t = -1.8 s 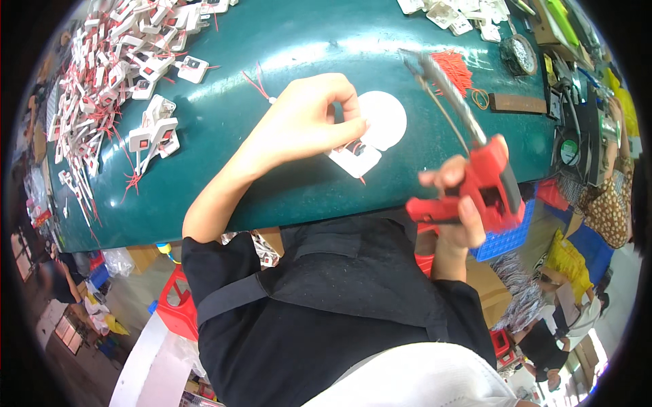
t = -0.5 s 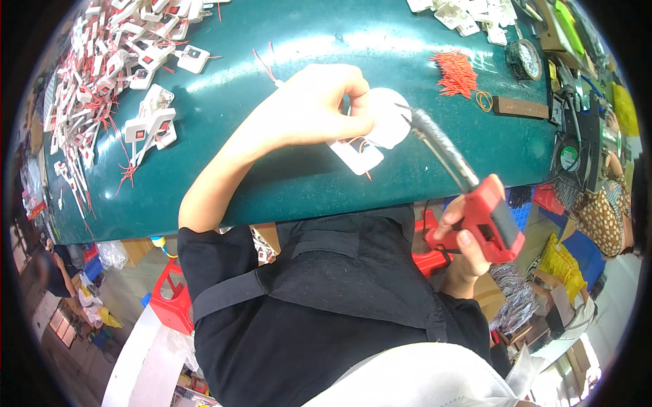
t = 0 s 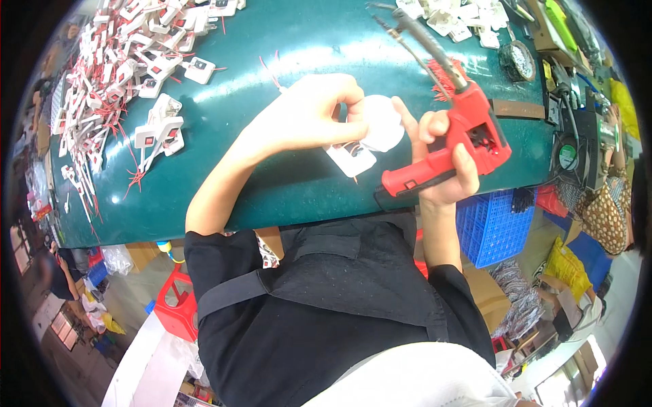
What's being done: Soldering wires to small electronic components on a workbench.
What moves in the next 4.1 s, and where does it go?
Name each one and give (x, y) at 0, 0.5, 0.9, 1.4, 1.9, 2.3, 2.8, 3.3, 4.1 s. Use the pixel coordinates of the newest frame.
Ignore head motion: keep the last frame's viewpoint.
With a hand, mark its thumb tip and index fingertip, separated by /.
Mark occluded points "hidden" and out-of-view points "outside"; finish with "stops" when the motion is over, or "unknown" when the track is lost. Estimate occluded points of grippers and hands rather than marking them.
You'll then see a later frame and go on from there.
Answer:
red soldering gun: (469, 127) (470, 152) (474, 156) (491, 214) (497, 198) (496, 200) (514, 174) (506, 147) (509, 141)
white switch housing with red wires: (350, 157) (351, 148) (381, 130) (368, 139) (371, 137) (370, 137) (366, 139) (357, 133) hidden
bunch of wired white switch housings: (159, 130) (159, 130) (159, 130) (159, 130) (159, 130) (159, 130) (159, 130) (159, 130) (170, 120)
left hand: (363, 126)/(350, 123) (337, 158)/(343, 150) (372, 138)/(367, 135) (370, 142)/(363, 138) (373, 143)/(366, 138) (374, 143)/(366, 139) (372, 144)/(365, 139) (324, 103)/(334, 92) (166, 150)/(152, 144)
right hand: (463, 154)/(448, 95) (462, 181)/(464, 107) (468, 188)/(473, 117) (476, 239)/(489, 175) (482, 230)/(486, 167) (481, 228)/(487, 166) (508, 195)/(511, 138) (505, 165)/(498, 157) (505, 155)/(501, 143)

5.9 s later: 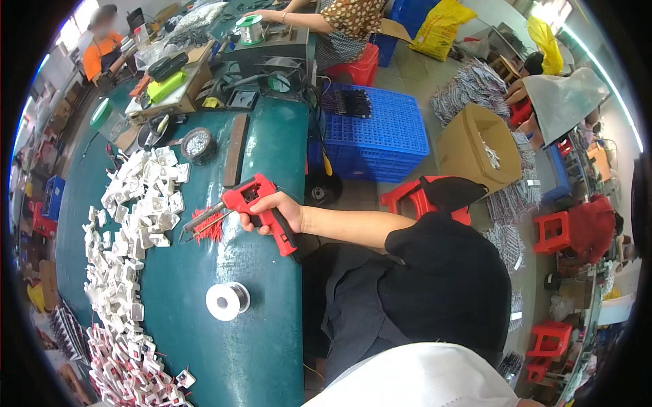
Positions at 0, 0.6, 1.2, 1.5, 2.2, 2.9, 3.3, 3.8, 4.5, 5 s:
red soldering gun: (248, 197) (246, 199) (255, 183) (260, 177) (263, 176) (260, 179) (258, 183) (265, 171) (259, 170) (255, 171)
heap of empty white plastic housings: (132, 219) (132, 219) (132, 219) (132, 219) (135, 276) (126, 230) (125, 262) (127, 271) stops
left hand: (279, 296)/(272, 298) (286, 322)/(282, 323) (263, 402)/(259, 394) (170, 208)/(153, 190) (154, 243)/(144, 233) (166, 185)/(158, 178) (134, 228)/(129, 219) (177, 327)/(142, 325) (114, 371)/(110, 373) (136, 396)/(128, 395)
right hand: (254, 209)/(236, 209) (253, 207)/(240, 210) (269, 185)/(259, 189) (272, 184)/(261, 185) (276, 184)/(265, 185) (262, 189)/(249, 189) (258, 194)/(243, 192) (277, 176)/(268, 177) (271, 175)/(264, 172) (267, 177)/(259, 173)

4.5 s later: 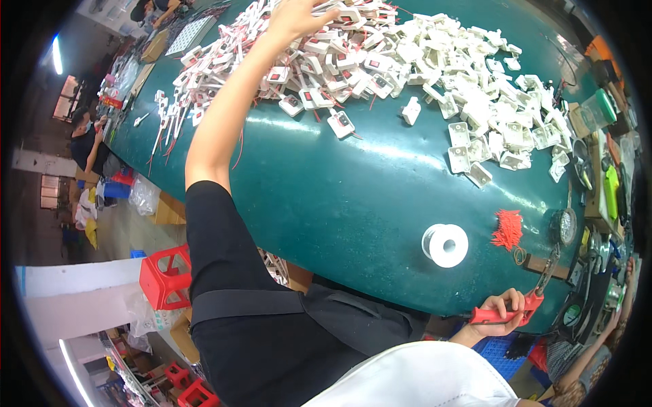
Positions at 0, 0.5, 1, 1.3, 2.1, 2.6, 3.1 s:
red soldering gun: (531, 303) (532, 301) (531, 304) (525, 302) (510, 229) (450, 289) (427, 314)
white spool of solder wire: (445, 245) (445, 245) (445, 245) (445, 245) (463, 186) stops
white switch housing with red wires: (341, 124) (341, 124) (341, 127) (351, 128) (370, 229) (359, 236) (357, 240)
left hand: (341, 19)/(333, 10) (310, 43)/(309, 30) (333, 121)/(343, 119) (340, 123)/(348, 121) (365, 228)/(372, 225) (356, 244)/(353, 239) (351, 246)/(346, 243)
right hand: (523, 315)/(527, 305) (523, 313)/(528, 301) (519, 317)/(524, 306) (511, 320)/(516, 302) (513, 240)/(518, 213) (431, 306)/(464, 255) (405, 330)/(436, 285)

